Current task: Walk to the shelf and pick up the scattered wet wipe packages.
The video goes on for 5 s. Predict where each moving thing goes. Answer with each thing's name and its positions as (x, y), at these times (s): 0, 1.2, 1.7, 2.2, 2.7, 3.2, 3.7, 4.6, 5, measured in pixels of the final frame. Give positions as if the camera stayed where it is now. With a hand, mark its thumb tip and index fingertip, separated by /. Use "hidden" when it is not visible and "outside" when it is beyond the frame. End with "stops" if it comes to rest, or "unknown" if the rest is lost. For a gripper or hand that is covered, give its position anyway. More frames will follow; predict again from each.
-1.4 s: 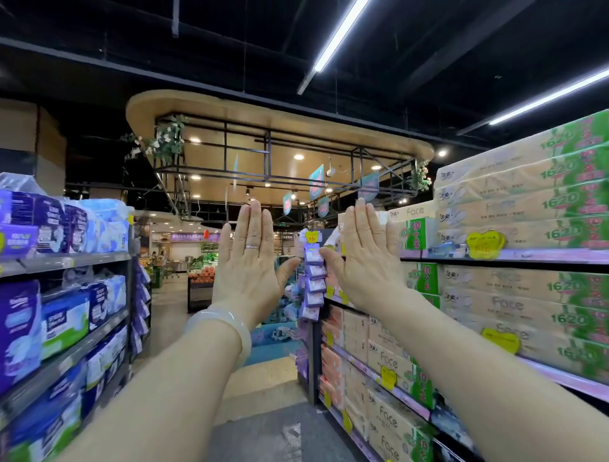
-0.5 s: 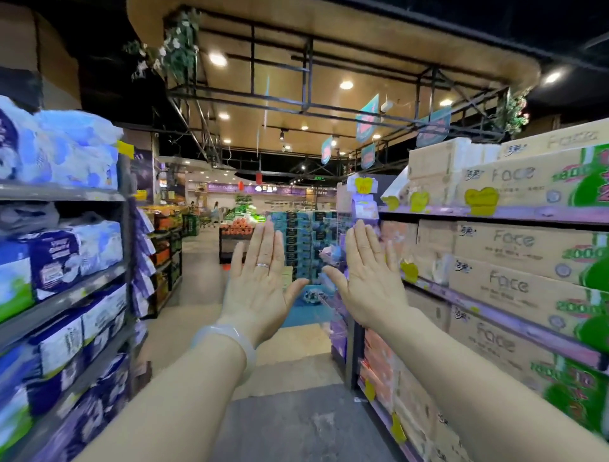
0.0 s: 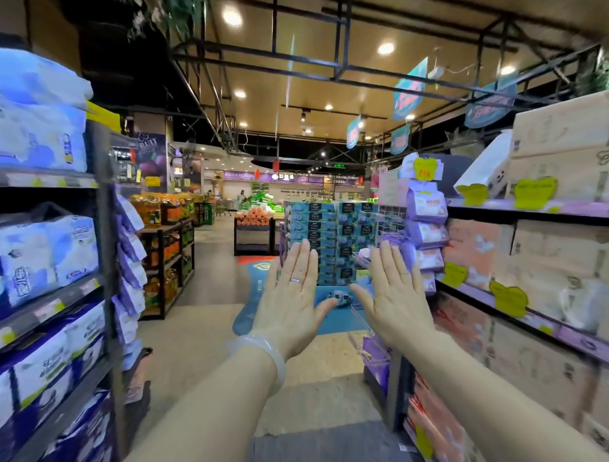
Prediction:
flat pink wet wipe pack: hidden hidden (363, 255) (373, 245) (365, 233) (353, 229) (353, 229) (368, 243) (370, 239)
flat blue EDI wet wipe packs: hidden hidden hidden (374, 247) (380, 247) (376, 239) (376, 237) (388, 234) (390, 237)
left hand: (336, 292)/(310, 247) (329, 245)/(325, 233) (353, 248)/(355, 240) (370, 247)/(377, 242) (379, 244)/(381, 243) (373, 240)/(372, 240) (372, 237)/(371, 238) (372, 259)/(381, 254) (380, 248)/(383, 247)
right hand: (352, 283)/(376, 243) (339, 246)/(349, 240) (359, 257)/(370, 250) (383, 245)/(384, 248) (386, 237)/(384, 238) (380, 237)/(380, 239) (377, 234)/(385, 236) (387, 235)/(389, 235) (389, 238)/(392, 237)

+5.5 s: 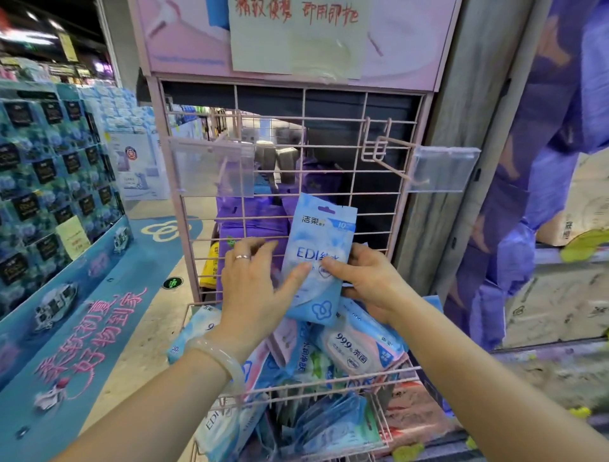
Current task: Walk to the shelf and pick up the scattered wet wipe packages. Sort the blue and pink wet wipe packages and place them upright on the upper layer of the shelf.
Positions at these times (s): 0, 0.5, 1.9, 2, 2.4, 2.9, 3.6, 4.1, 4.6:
flat pink wet wipe pack: (285, 343) (285, 343) (285, 343) (285, 343) (258, 277) (268, 274) (289, 294) (282, 289) (312, 257)
flat pink wet wipe pack: (355, 272) (355, 272) (355, 272) (355, 272) (355, 272) (355, 272) (354, 279) (360, 254) (348, 261)
flat blue EDI wet wipe packs: (317, 259) (251, 250) (253, 265) (219, 266) (187, 279) (247, 285) (240, 284) (239, 277) (275, 276)
left hand: (307, 263)/(278, 250) (249, 260)/(250, 251) (256, 271)/(254, 262) (224, 269)/(221, 266) (193, 279)/(186, 274) (260, 275)/(259, 280) (281, 296)/(262, 285) (278, 291)/(255, 276) (292, 279)/(278, 270)
right hand: (320, 260)/(321, 253) (330, 243)/(334, 233) (311, 247)/(318, 246) (288, 314)/(295, 292) (295, 283)/(310, 284) (290, 308)/(296, 282) (355, 282)/(364, 265) (372, 233)/(364, 223) (347, 242)/(343, 231)

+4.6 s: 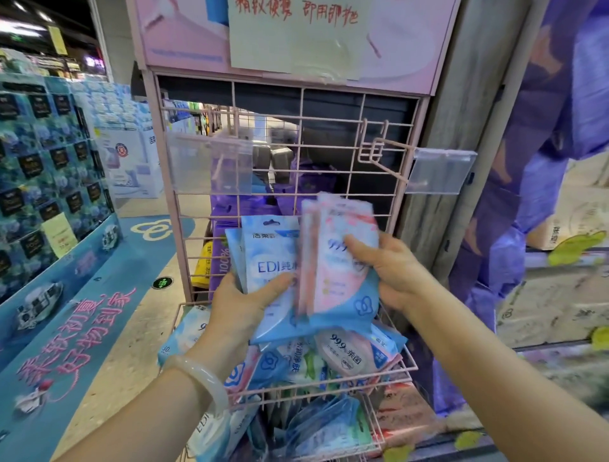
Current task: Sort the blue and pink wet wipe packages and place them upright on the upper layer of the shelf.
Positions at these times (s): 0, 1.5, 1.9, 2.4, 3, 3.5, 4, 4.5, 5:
flat pink wet wipe pack: (308, 257) (290, 237) (275, 256) (268, 277) stops
flat pink wet wipe pack: (344, 262) (279, 283) (269, 292) (287, 317) (296, 271) (315, 300) stops
flat blue EDI wet wipe packs: (269, 276) (184, 282) (181, 285) (218, 291) (232, 291) (273, 291) (271, 289) (367, 294) (356, 293)
thick blue and pink wet wipe pack: (360, 351) (360, 351) (360, 351) (360, 351) (360, 351) (360, 351) (364, 296) (429, 268) (437, 278)
left hand: (287, 280)/(272, 270) (197, 276)/(190, 272) (189, 276)/(182, 273) (228, 289)/(220, 282) (238, 292)/(239, 283) (282, 297)/(267, 275) (285, 293)/(264, 273) (375, 295)/(356, 284) (357, 295)/(317, 264)
right hand: (342, 242)/(338, 231) (283, 282)/(287, 259) (273, 297)/(288, 298) (345, 327)/(341, 326) (321, 274)/(330, 283) (328, 321)/(325, 304) (365, 301)/(363, 284) (412, 268)/(414, 263) (419, 281)/(424, 271)

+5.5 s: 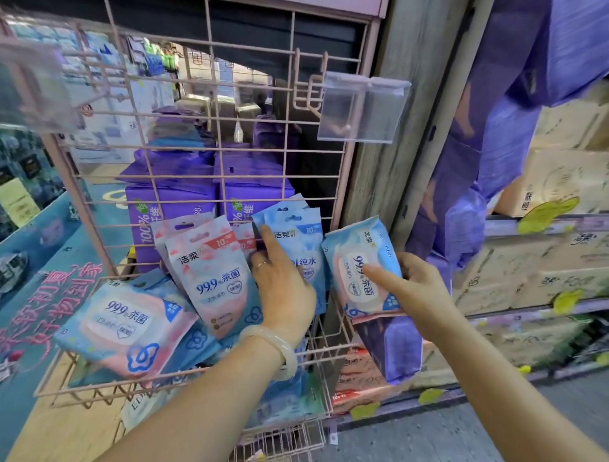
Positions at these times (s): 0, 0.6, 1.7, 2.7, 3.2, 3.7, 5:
flat pink wet wipe pack: (218, 281) (218, 281) (218, 281) (218, 281) (218, 281) (220, 283) (240, 279)
flat blue EDI wet wipe packs: (299, 257) (295, 255) (305, 258) (309, 268) stops
thick blue and pink wet wipe pack: (364, 271) (361, 270) (369, 257) (371, 261) (349, 265) (87, 295) (64, 304)
thick blue and pink wet wipe pack: (128, 327) (128, 327) (128, 327) (128, 327) (128, 327) (147, 339) (55, 373)
left hand: (297, 269)/(261, 225) (295, 273)/(271, 222) (310, 257)/(271, 225) (295, 285)/(273, 241) (327, 286)/(279, 232) (61, 290)/(50, 279) outside/(69, 279)
right hand: (364, 269)/(371, 262) (359, 271)/(372, 262) (370, 258)/(378, 251) (375, 263)/(379, 251) (348, 272)/(355, 253) (227, 278)/(224, 274) (13, 329)/(70, 278)

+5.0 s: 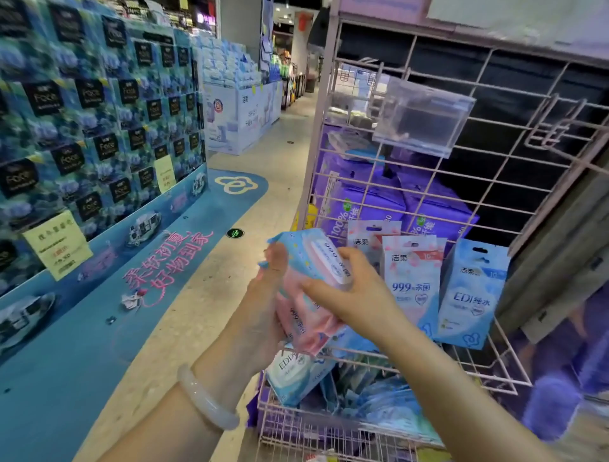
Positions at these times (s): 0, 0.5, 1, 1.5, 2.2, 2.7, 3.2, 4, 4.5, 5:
thick blue and pink wet wipe pack: (311, 271) (282, 292) (270, 280) (212, 300) (229, 399) (234, 407) (203, 426) (204, 426) (225, 404) (233, 398)
thick blue and pink wet wipe pack: (306, 322) (318, 329) (312, 312) (274, 305) (271, 407) (276, 418) (252, 433) (248, 425) (270, 411) (274, 408)
thick light blue EDI wipe pack: (296, 373) (296, 373) (296, 373) (296, 373) (296, 373) (294, 369) (292, 371) (271, 377) (288, 381) (302, 385)
left hand: (281, 243)/(325, 254) (293, 269)/(299, 269) (271, 258)/(283, 265) (195, 276)/(239, 257) (216, 373)/(258, 370) (226, 381)/(252, 374) (195, 399)/(226, 389) (187, 408)/(226, 386) (211, 383)/(240, 373) (221, 374)/(248, 368)
right hand: (298, 282)/(323, 253) (291, 271)/(292, 251) (309, 264)/(307, 284) (284, 292)/(274, 274) (293, 409)/(286, 387) (352, 338)/(336, 328) (301, 355)/(334, 339) (265, 388)/(288, 375) (291, 392)/(317, 377) (321, 367)/(326, 387)

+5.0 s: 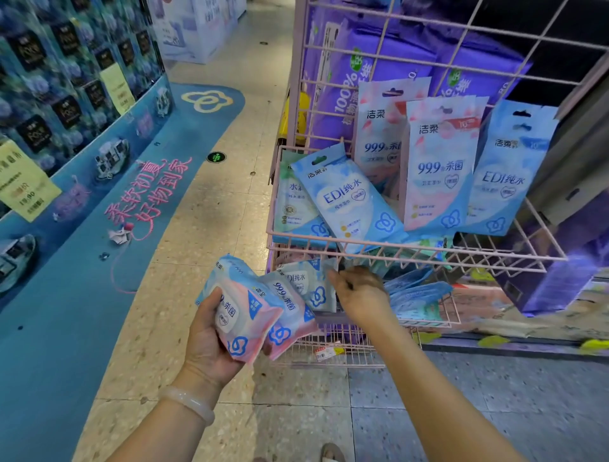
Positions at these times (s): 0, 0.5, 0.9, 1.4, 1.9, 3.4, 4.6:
flat pink wet wipe pack: (440, 170) (440, 170) (440, 170) (440, 170) (440, 170) (440, 170) (404, 156)
thick blue and pink wet wipe pack: (241, 309) (239, 304) (278, 298) (270, 299) (265, 296) (270, 290) (276, 287)
thick blue and pink wet wipe pack: (285, 313) (286, 309) (304, 335) (302, 326) (305, 302) (315, 298) (319, 302)
flat pink wet wipe pack: hidden hidden (336, 277) (335, 285) (356, 290) (463, 177) (433, 165)
left hand: (223, 287)/(252, 279) (225, 284)/(253, 276) (270, 278)/(292, 277) (254, 278)/(279, 276) (253, 275)/(274, 271) (257, 263)/(282, 263) (268, 261)/(292, 263)
right hand: (329, 271)/(336, 289) (351, 287)/(351, 290) (313, 312)/(310, 313) (316, 299)/(348, 276) (361, 310)/(359, 293) (450, 207)/(462, 203) (404, 178)/(422, 171)

